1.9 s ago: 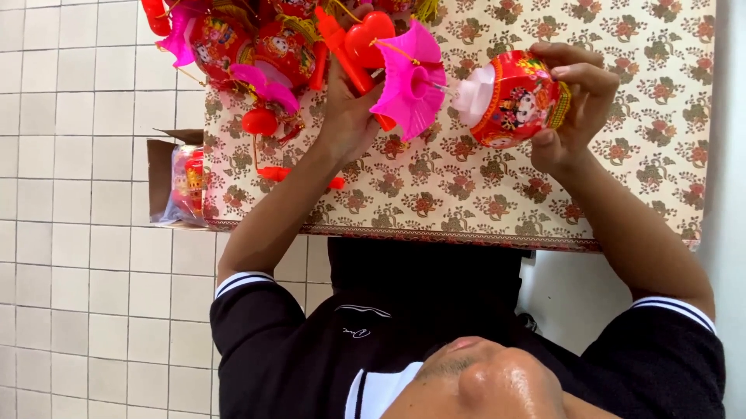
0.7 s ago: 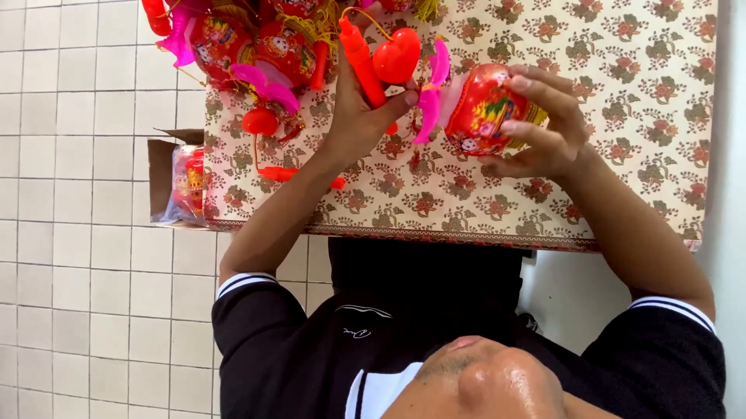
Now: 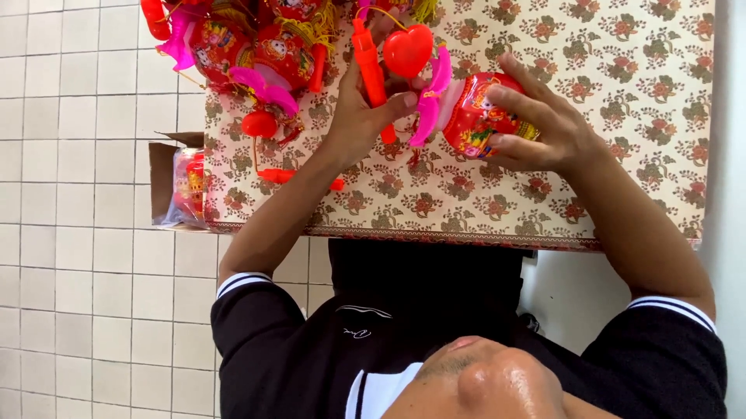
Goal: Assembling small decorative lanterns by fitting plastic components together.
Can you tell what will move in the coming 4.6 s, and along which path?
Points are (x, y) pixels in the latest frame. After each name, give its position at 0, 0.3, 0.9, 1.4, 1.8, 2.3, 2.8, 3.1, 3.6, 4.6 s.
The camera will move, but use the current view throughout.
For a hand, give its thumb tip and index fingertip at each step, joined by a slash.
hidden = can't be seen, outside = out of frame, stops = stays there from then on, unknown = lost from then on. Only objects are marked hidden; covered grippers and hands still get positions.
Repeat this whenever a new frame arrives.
left hand: (418, 100)/(390, 29) (422, 104)/(388, 26) (424, 101)/(376, 19) (420, 99)/(370, 16) (417, 99)/(371, 22) (412, 83)/(392, 32) (409, 84)/(390, 33) (415, 87)/(394, 27) (417, 97)/(396, 27) (419, 104)/(395, 40)
right hand: (476, 149)/(496, 141) (475, 130)/(488, 152) (473, 134)/(489, 140) (469, 155)/(492, 138) (473, 165)/(507, 116) (466, 137)/(477, 145) (469, 143)/(483, 137) (469, 153)/(488, 137) (467, 159)/(501, 109) (476, 167)/(509, 104)

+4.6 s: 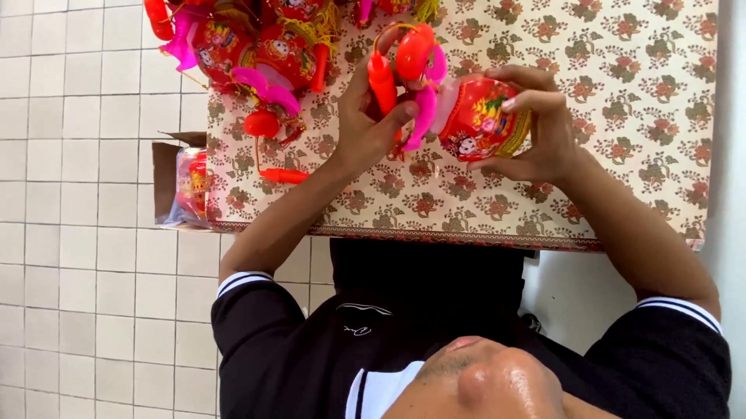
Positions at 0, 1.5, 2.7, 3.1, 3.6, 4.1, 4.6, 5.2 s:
red printed lantern body with yellow tassel: (481, 118) (472, 105) (470, 95) (474, 103) (473, 104) (471, 106) (470, 117) (466, 103)
pink lantern top with red heart and handle: (425, 99) (421, 88) (422, 84) (427, 85) (433, 86) (421, 91) (436, 88) (422, 90)
left hand: (419, 104)/(395, 39) (416, 91)/(395, 29) (416, 89)/(395, 26) (417, 93)/(399, 31) (417, 102)/(398, 41) (411, 93)/(413, 78) (426, 123)/(421, 92) (413, 96)/(414, 74)
right hand: (476, 166)/(509, 103) (464, 150)/(487, 111) (462, 143)/(491, 99) (481, 134)/(507, 80) (502, 100)/(496, 87) (471, 156)/(507, 89) (511, 98)/(481, 104) (477, 151)/(506, 87)

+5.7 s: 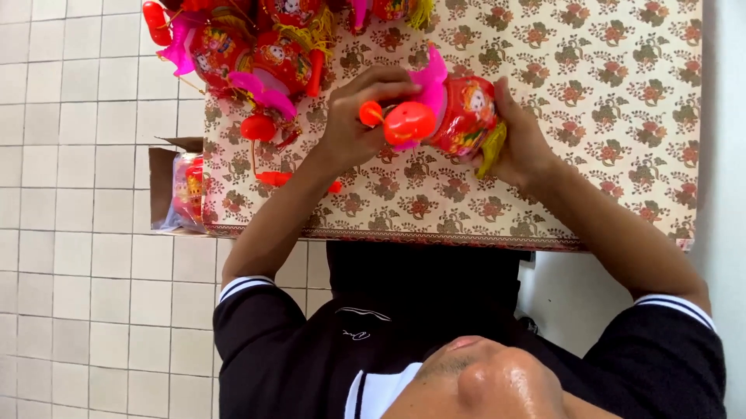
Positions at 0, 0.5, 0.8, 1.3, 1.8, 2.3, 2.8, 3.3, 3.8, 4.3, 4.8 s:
red printed lantern body with yellow tassel: (463, 115) (463, 102) (468, 106) (485, 80) (503, 60) (523, 48) (525, 46) (605, 4) outside outside outside
pink lantern top with red heart and handle: (427, 93) (417, 88) (422, 89) (457, 46) (462, 36) (474, 24) (507, 11) outside outside outside hidden
left hand: (419, 119)/(415, 89) (403, 92)/(405, 76) (403, 95)/(406, 82) (376, 55)/(381, 44) (353, 45)/(370, 30) (352, 49)/(381, 64) (421, 77)/(408, 24) (541, 40)/outside (625, 1)/outside outside (497, 40)/(493, 15)
right hand: (500, 84)/(455, 109) (453, 144)/(485, 77) (471, 123)/(491, 95) (473, 115)/(517, 58) (500, 82)/(548, 42) (519, 79)/(571, 33) (493, 66)/(556, 31) (554, 31)/(603, 9) outside outside (557, 22)/(562, 17)

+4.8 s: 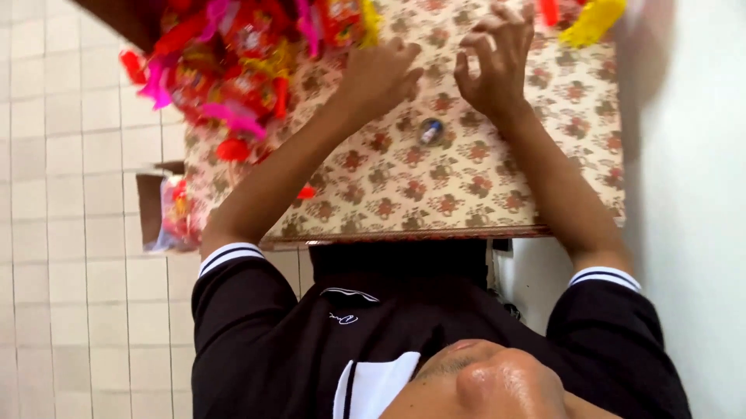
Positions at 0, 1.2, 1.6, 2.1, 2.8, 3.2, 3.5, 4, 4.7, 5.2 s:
red lantern with pink top and yellow tassel: (340, 21) (293, 46) hidden hidden (418, 57) (394, 35) stops
red plastic handle tube: hidden hidden (292, 55) (298, 65) (338, 101) (361, 115) (365, 126) stops
left hand: (422, 67)/(416, 48) (284, 85)/(279, 77) (322, 75)/(248, 37) (321, 71)/(297, 39) (352, 102)/(349, 89) (361, 116)/(376, 94) (381, 119)/(378, 108) (376, 131)/(380, 116) (376, 132)/(368, 123) (375, 129)/(370, 123)
right hand: (466, 47)/(468, 44) (298, 57)/(322, 28) unknown

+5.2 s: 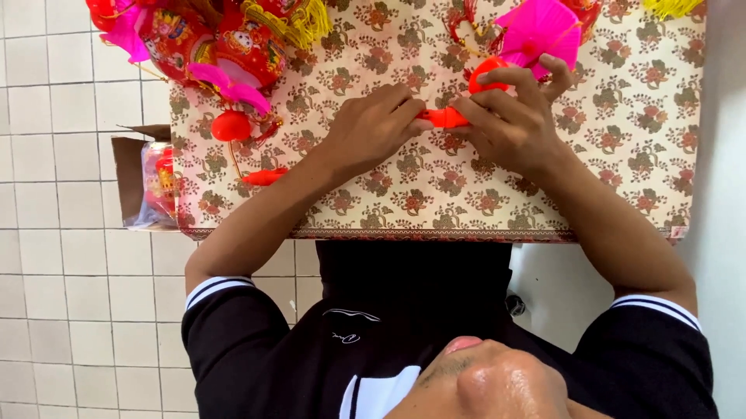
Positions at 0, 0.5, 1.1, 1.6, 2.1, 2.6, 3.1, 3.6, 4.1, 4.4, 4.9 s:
red lantern with pink top and yellow tassel: (565, 14) (565, 14) (565, 14) (565, 14) (565, 14) (565, 14) (565, 14) (550, 26) (502, 48) (502, 53) (466, 113)
red plastic handle tube: (406, 120) (405, 118) (405, 118) (405, 122) (399, 129) (399, 143) (394, 148) stops
left hand: (427, 126)/(417, 114) (431, 128)/(421, 114) (431, 125)/(418, 117) (431, 129)/(418, 121) (429, 133)/(414, 125) (428, 157)/(416, 130) (421, 116)/(421, 94) (374, 79)/(384, 61) (385, 78)/(373, 18) (437, 128)/(407, 27) (437, 152)/(436, 59)
right hand: (437, 113)/(457, 109) (437, 116)/(456, 107) (439, 107)/(455, 107) (438, 110)/(451, 109) (442, 109)/(450, 113) (440, 122)/(452, 98) (444, 117)/(441, 92) (546, 39)/(550, 4) (475, 86)/outside (471, 88)/(521, 6) (439, 139)/(473, 69)

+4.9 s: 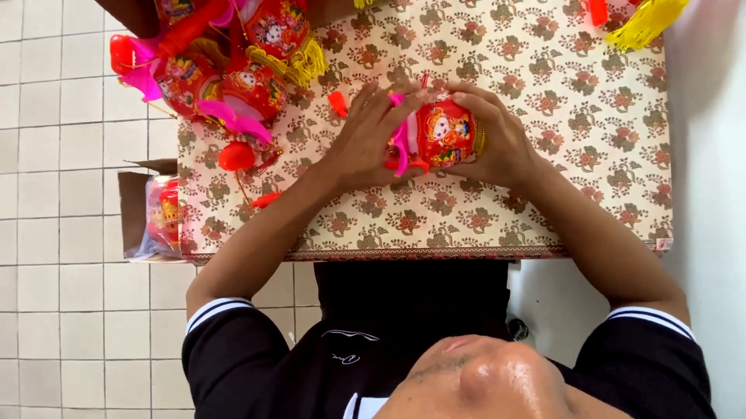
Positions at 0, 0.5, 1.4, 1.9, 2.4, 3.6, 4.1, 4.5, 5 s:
left hand: (428, 174)/(422, 90) (424, 174)/(415, 88) (416, 167)/(423, 108) (405, 156)/(424, 109) (416, 179)/(410, 95) (413, 168)/(406, 90) (417, 158)/(419, 110) (411, 171)/(419, 114) (407, 161)/(396, 127)
right hand: (428, 161)/(454, 98) (429, 145)/(452, 110) (430, 177)/(441, 99) (424, 180)/(439, 102) (426, 148)/(426, 161) (435, 147)/(449, 135) (464, 152)/(476, 70) (458, 166)/(451, 101) (435, 161)/(445, 129)

